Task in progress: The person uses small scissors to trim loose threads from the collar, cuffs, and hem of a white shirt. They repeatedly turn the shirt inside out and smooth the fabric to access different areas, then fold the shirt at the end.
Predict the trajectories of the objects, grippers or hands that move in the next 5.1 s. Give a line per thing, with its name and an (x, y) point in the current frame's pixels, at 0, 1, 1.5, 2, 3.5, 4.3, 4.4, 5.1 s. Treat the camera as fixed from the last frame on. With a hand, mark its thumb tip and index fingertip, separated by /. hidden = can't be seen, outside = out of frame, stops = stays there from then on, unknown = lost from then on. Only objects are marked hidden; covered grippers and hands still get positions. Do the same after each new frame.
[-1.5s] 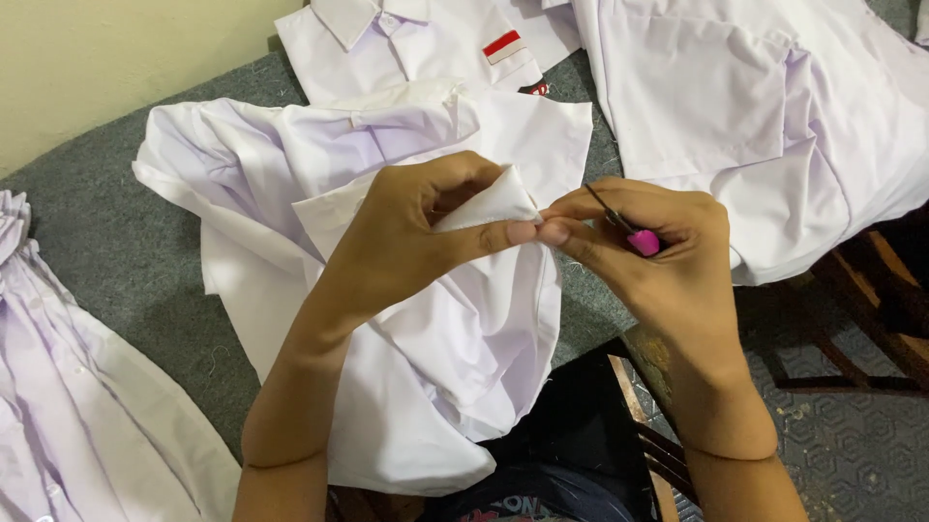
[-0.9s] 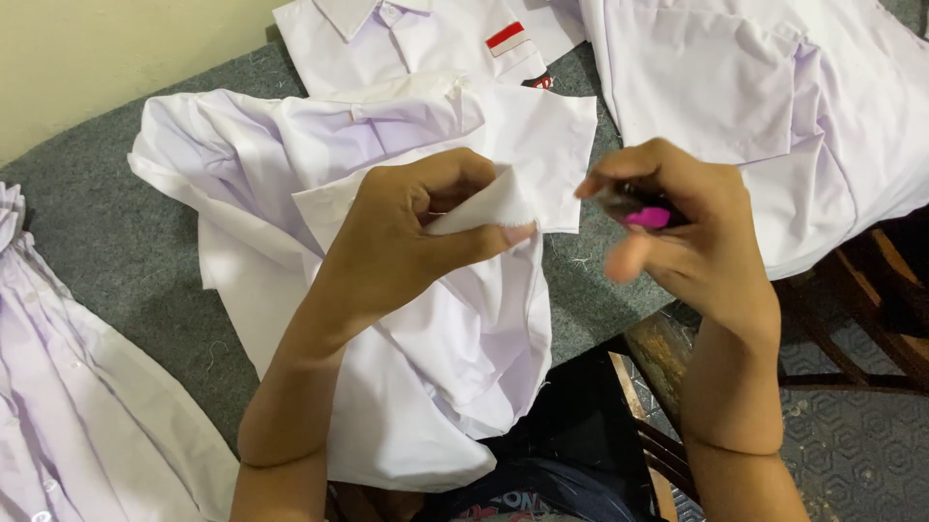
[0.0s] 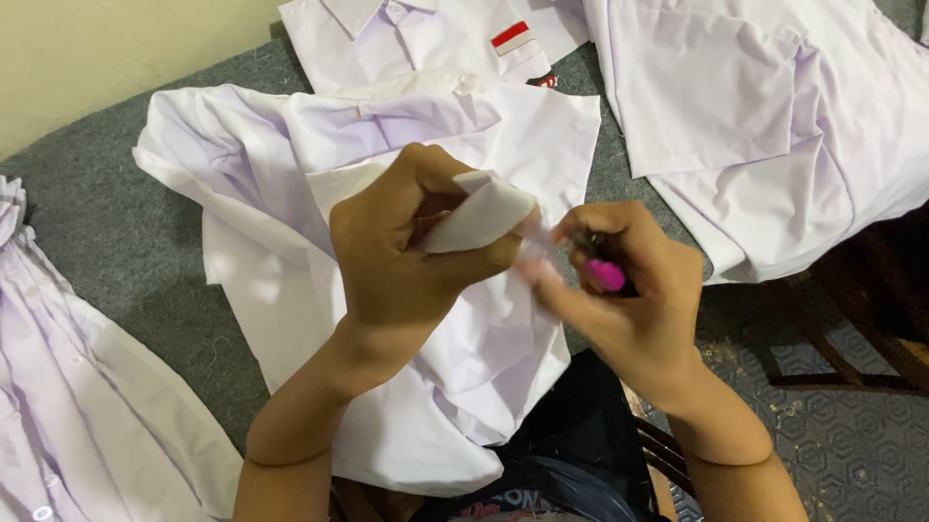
white short-sleeved shirt: (443, 319) (418, 261) (443, 273) (445, 272) (446, 264) (393, 273) (402, 272) (380, 279)
small pink-handled scissors: (598, 261) (563, 132) (588, 156) (576, 160) (626, 139) (593, 243) (585, 258) (555, 204)
left hand: (531, 227)/(470, 206) (494, 111)/(457, 131) (535, 164)/(480, 177) (533, 162)/(483, 176) (519, 146)/(486, 145) outside/(328, 47) outside (306, 4)/outside
right hand: (528, 260)/(567, 241) (593, 127)/(539, 143) (599, 166)/(583, 170) (591, 168)/(573, 176) (646, 163)/(592, 178) (548, 274)/(528, 230) (537, 285)/(520, 240) (479, 229)/(508, 194)

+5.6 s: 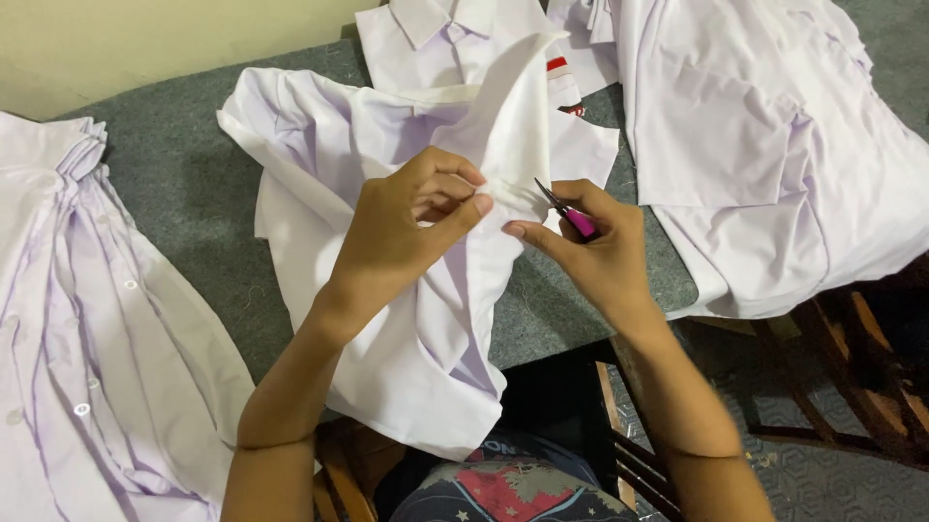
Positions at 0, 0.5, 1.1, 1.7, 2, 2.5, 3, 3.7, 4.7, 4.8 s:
white short-sleeved shirt: (428, 276) (430, 244) (429, 253) (420, 236) (413, 165) (412, 194) (426, 214) (428, 229) stops
small pink-handled scissors: (569, 213) (703, 169) (649, 179) (527, 63) (528, 92) (530, 144) (579, 225) (622, 291) (642, 290) (642, 291)
left hand: (486, 205)/(475, 182) (610, 267)/(618, 232) (575, 325)/(618, 303) (258, 131)/(250, 122) (190, 31)/outside (397, 279)/(388, 243) (363, 327)/(364, 284) (543, 337)/(557, 313) (583, 303)/(575, 289) (586, 297)/(582, 286)
right hand: (515, 227)/(541, 199) (672, 154)/(656, 167) (614, 171)/(634, 166) (511, 98)/(524, 77) outside (523, 157)/(537, 147) (587, 222)/(576, 222) (581, 299)/(609, 288) (626, 290)/(634, 282) (631, 294)/(637, 290)

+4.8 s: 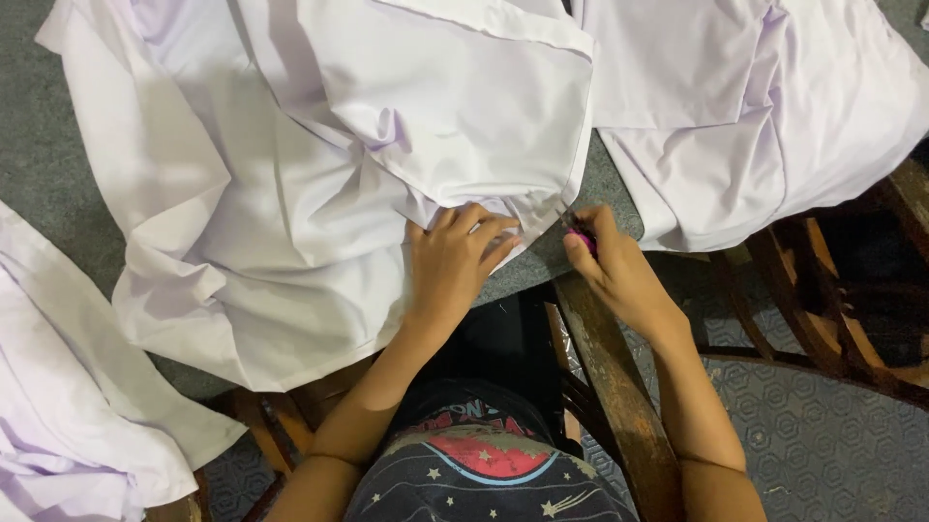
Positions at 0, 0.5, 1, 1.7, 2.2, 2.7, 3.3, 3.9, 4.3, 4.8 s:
small pink-handled scissors: (578, 231) (555, 255) (538, 263) (569, 265) (536, 264) (537, 265) (544, 269) (553, 262) (545, 262) (540, 262)
left hand: (516, 240)/(511, 228) (510, 232)/(502, 232) (499, 234)/(487, 242) (498, 235)/(492, 240) (499, 238)/(495, 240) (498, 238)/(495, 241) (497, 238)/(495, 239) (511, 265)/(515, 254) (501, 268)/(501, 265) (493, 259)/(492, 263)
right hand: (565, 235)/(574, 229) (542, 266)/(552, 243) (525, 271)/(539, 258) (541, 262)/(564, 237) (525, 275)/(553, 274) (526, 277)/(555, 279) (532, 273)/(564, 281) (540, 273)/(579, 275) (532, 274)/(569, 281) (534, 275)/(565, 287)

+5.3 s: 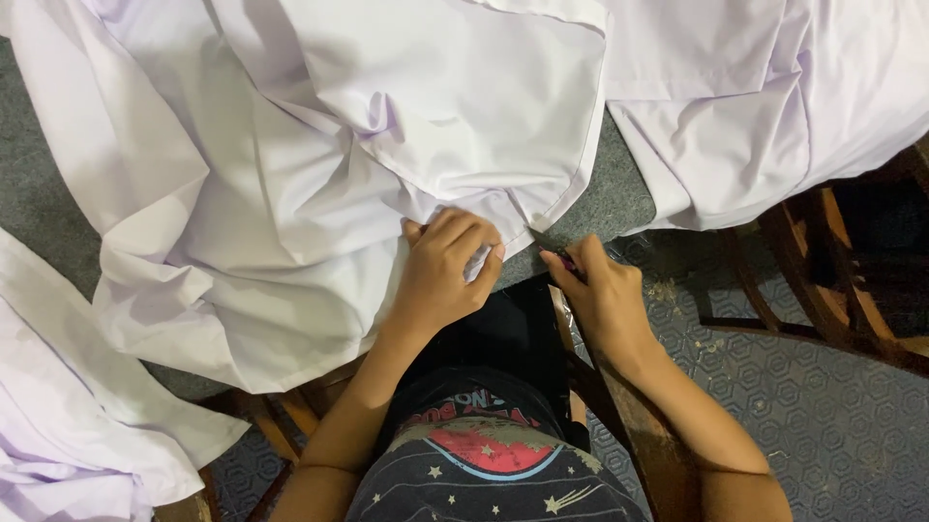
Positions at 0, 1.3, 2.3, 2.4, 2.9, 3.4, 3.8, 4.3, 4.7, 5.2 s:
white short-sleeved shirt: (312, 162) (343, 181) (275, 106) (267, 113) (290, 112) (311, 155) (289, 180) (257, 191) (237, 186) (307, 173)
small pink-handled scissors: (562, 257) (636, 175) (606, 21) (508, 140) (361, 303) (390, 389) (395, 394) (393, 289) (415, 312) (460, 300)
left hand: (496, 248)/(496, 248) (283, 275)/(293, 252) (122, 360)/(88, 328) (118, 368)/(87, 341) (125, 332)/(71, 323) (144, 327)/(133, 298) (54, 363)/(77, 343) (7, 385)/(36, 372) outside (404, 295)/(406, 254)
right hand: (546, 259)/(581, 273) (598, 182)/(613, 142) (548, 0)/(566, 22) (456, 115)/(464, 120) (358, 297)/(351, 297) (385, 411)/(393, 400) (388, 421)/(404, 406) (384, 309)/(367, 300) (408, 318)/(400, 310) (431, 305)/(429, 310)

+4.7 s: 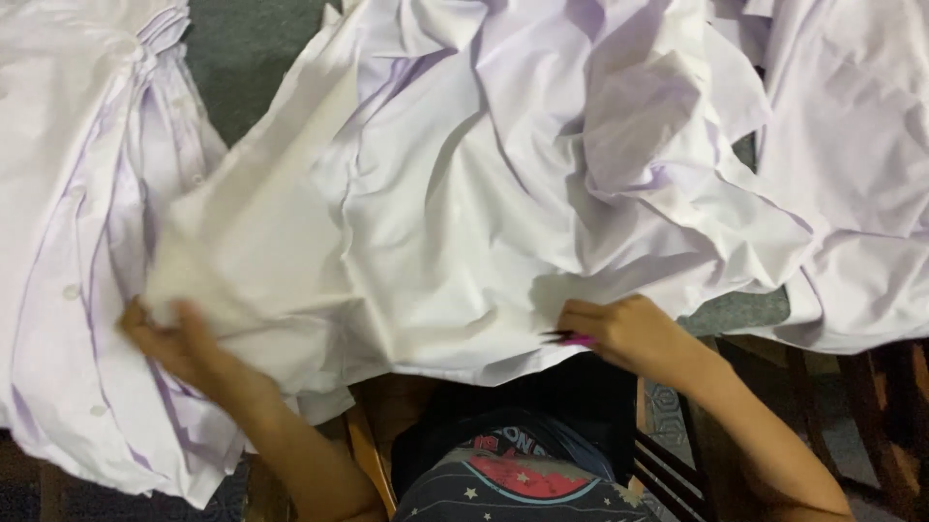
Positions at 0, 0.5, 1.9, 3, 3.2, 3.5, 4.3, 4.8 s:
white short-sleeved shirt: (486, 196) (539, 201) (555, 216) (566, 212) (563, 209) (575, 227) (563, 268) (577, 271)
small pink-handled scissors: (572, 339) (663, 337) (652, 224) (715, 204) (731, 158) (756, 145) (593, 311) (646, 337)
left hand: (187, 302)/(157, 295) (574, 321)/(603, 285) (598, 302)/(619, 270) (475, 287)/(473, 247) (489, 316)/(465, 245) (476, 337)/(482, 328) (528, 311)/(545, 304) (531, 78)/(533, 85)
right hand: (566, 342)/(556, 334) (616, 333)/(608, 337) (622, 232)/(639, 216) (678, 198)/(681, 194) (714, 165)/(721, 138) (712, 145)/(745, 147) (564, 318)/(572, 285) (625, 350)/(635, 318)

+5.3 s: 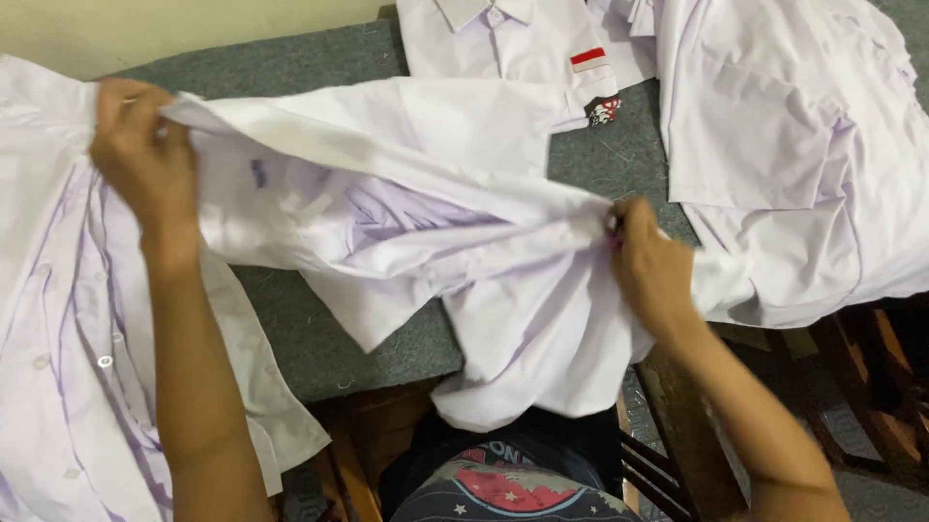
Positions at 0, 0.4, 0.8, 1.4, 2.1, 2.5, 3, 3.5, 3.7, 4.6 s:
white short-sleeved shirt: (464, 232) (414, 223) (441, 233) (445, 243) (447, 238) (445, 236) (434, 227) (417, 297) (415, 292) (417, 273)
small pink-handled scissors: (614, 232) (576, 106) (659, 154) (650, 116) (645, 127) stops
left hand: (168, 116)/(182, 109) (110, 159)/(73, 134) (436, 312)/(434, 283) (533, 396)/(500, 395) (593, 358)/(595, 357) (457, 323)/(441, 274) (196, 332)/(238, 312) (225, 442)/(270, 407) (264, 410)/(282, 367) (353, 123)/(309, 135)
right hand: (618, 225)/(622, 220) (560, 134)/(596, 111) (653, 153)/(673, 137) (644, 116)/(660, 85) (628, 309)/(619, 320) (600, 316)/(606, 272) (658, 151)/(670, 129) (656, 397)/(635, 391) (684, 253)/(670, 271) (617, 241)/(622, 244)

